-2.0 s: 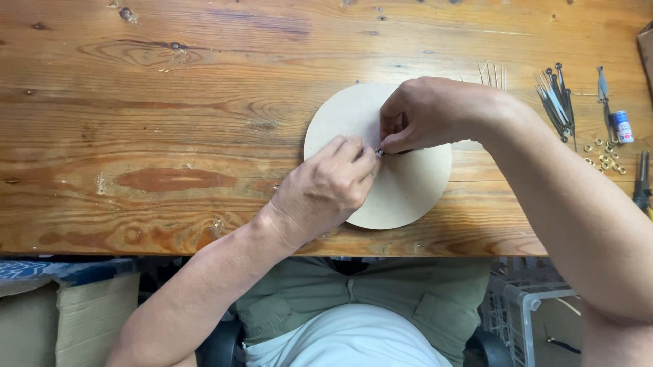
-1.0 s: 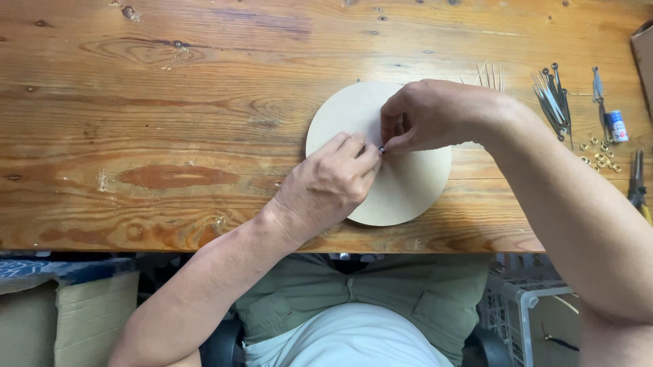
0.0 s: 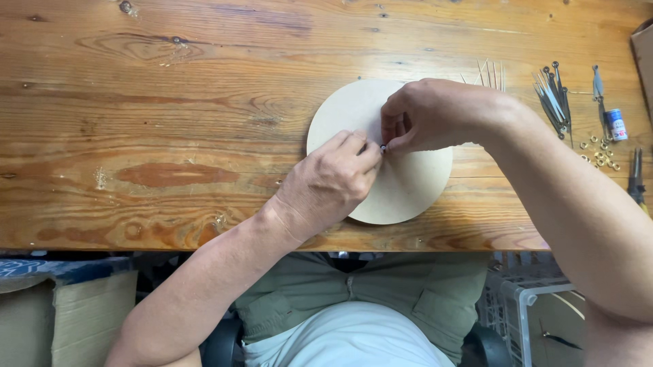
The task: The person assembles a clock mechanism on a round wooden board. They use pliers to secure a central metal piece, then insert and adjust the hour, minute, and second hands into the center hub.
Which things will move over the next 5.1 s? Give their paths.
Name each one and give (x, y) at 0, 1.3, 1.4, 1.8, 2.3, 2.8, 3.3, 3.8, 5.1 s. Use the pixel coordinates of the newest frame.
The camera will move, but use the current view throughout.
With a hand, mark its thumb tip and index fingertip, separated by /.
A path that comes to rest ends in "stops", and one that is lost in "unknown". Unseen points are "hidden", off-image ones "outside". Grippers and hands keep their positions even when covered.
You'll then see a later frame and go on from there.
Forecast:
short black hour hand: hidden (414, 163) (413, 163) (412, 163) (405, 160) (398, 160) (401, 160) (402, 162) (395, 162)
left hand: (363, 160)/(365, 164) (361, 152)/(377, 145) (360, 153)/(377, 145) (362, 155)/(378, 145) (356, 152)/(374, 148) (360, 145)/(371, 151) (358, 147)/(375, 146) (359, 152)/(376, 146) (358, 145)/(371, 148)

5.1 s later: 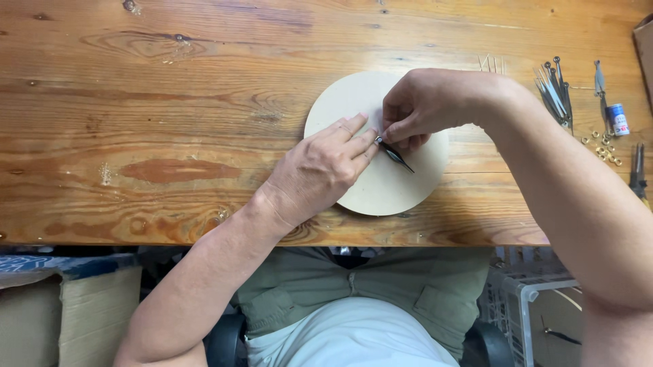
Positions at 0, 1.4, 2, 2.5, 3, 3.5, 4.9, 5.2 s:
round wooden clock board: (377, 143) (396, 125) (403, 122) (391, 133) (388, 142) (416, 119) (388, 152) (389, 146)
short black hour hand: (394, 154) (491, 180) stops
left hand: (359, 140)/(372, 144) (322, 88)/(335, 75) (323, 91)/(340, 86) (325, 116)/(334, 106) (327, 129)/(331, 110) (321, 130)/(350, 94) (307, 165)/(321, 149) (330, 190)/(325, 175)
right hand: (387, 139)/(396, 142) (469, 119)/(458, 103) (469, 108)/(456, 93) (459, 116)/(452, 101) (454, 128)/(450, 110) (484, 106)/(474, 94) (455, 137)/(450, 121) (449, 122)/(454, 89)

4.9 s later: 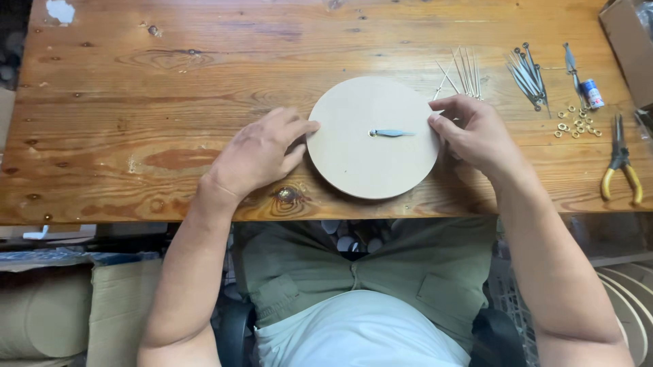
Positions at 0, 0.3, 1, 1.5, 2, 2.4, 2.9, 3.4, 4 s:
round wooden clock board: (373, 137) (372, 129) (357, 111) stops
short black hour hand: (391, 133) (391, 133) (391, 133) (342, 98) (341, 97) (339, 97) stops
left hand: (301, 151)/(313, 135) (321, 168)/(315, 156) (345, 148)/(340, 121) (343, 138)/(351, 115) (343, 141)/(358, 112) stops
right hand: (434, 120)/(430, 107) (427, 105)/(428, 76) (379, 116)/(380, 114) (365, 109)/(378, 114) stops

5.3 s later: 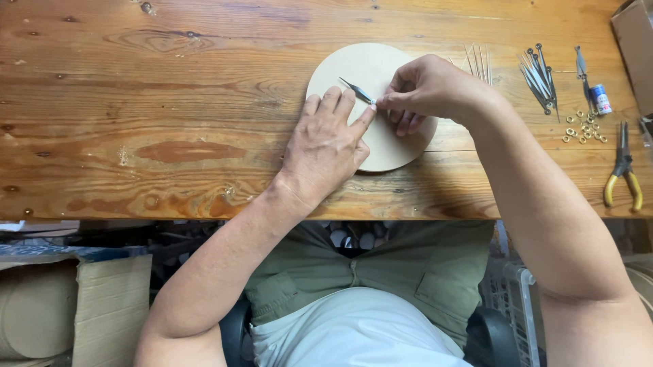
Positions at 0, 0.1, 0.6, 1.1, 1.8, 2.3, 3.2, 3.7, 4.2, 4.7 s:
round wooden clock board: (371, 107) (372, 107) (372, 106) (380, 103) (389, 141) (385, 143) (378, 120) stops
short black hour hand: (358, 92) (357, 92) (386, 107) stops
long black minute hand: hidden hidden hidden hidden hidden hidden hidden hidden (546, 78) (559, 42)
left hand: (357, 138)/(371, 106) (359, 139)/(372, 106) (364, 190)/(330, 102) (383, 151)/(322, 97) (409, 193)/(337, 137) (397, 198)/(330, 142) (334, 177)/(319, 94) (325, 172)/(322, 99) (322, 168)/(319, 99) (355, 140)/(316, 90)
right hand: (376, 104)/(390, 111) (376, 104)/(390, 110) (418, 88)/(428, 80) (426, 77)/(419, 76) (442, 106)/(420, 114) (439, 111)/(419, 114) (456, 129)/(454, 118) (553, 97)/(560, 98) (553, 97)/(561, 100) (559, 73)/(559, 69)

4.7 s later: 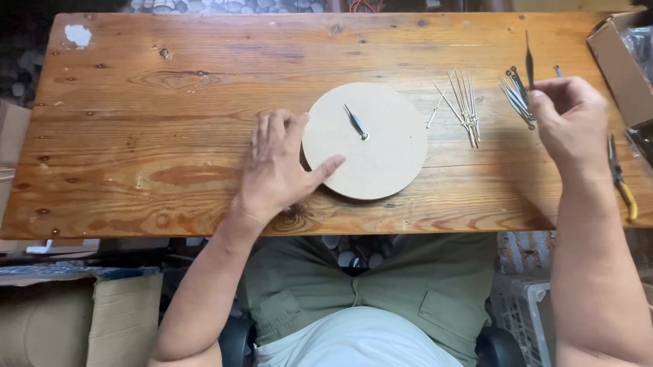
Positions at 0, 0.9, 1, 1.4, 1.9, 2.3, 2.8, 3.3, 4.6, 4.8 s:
long black minute hand: (530, 64) (403, 95) (396, 99) (390, 118) (412, 102) (414, 120) (382, 131) (373, 132) (380, 139) (395, 133)
left hand: (342, 160)/(307, 118) (414, 143)/(401, 133) (411, 128)/(403, 133) (384, 47)/(385, 76) (397, 130)/(397, 138) (398, 140)/(393, 153) (342, 129)/(339, 119) (345, 165)/(335, 148) (350, 141)/(351, 144) (349, 143)/(349, 144)
right hand: (533, 92)/(534, 88) (412, 136)/(426, 118) (406, 139)/(423, 124) (399, 155)/(416, 139) (395, 145)/(414, 141) (413, 138)/(396, 131) (410, 132)/(396, 133) (390, 136)/(381, 136) (372, 142)/(369, 138) (374, 133)/(375, 128)

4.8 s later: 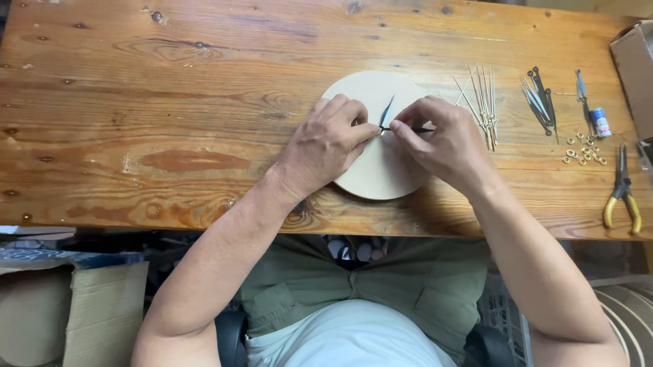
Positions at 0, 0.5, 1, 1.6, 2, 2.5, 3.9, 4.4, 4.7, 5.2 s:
long black minute hand: (419, 129) (411, 133) (407, 139) (410, 143) stops

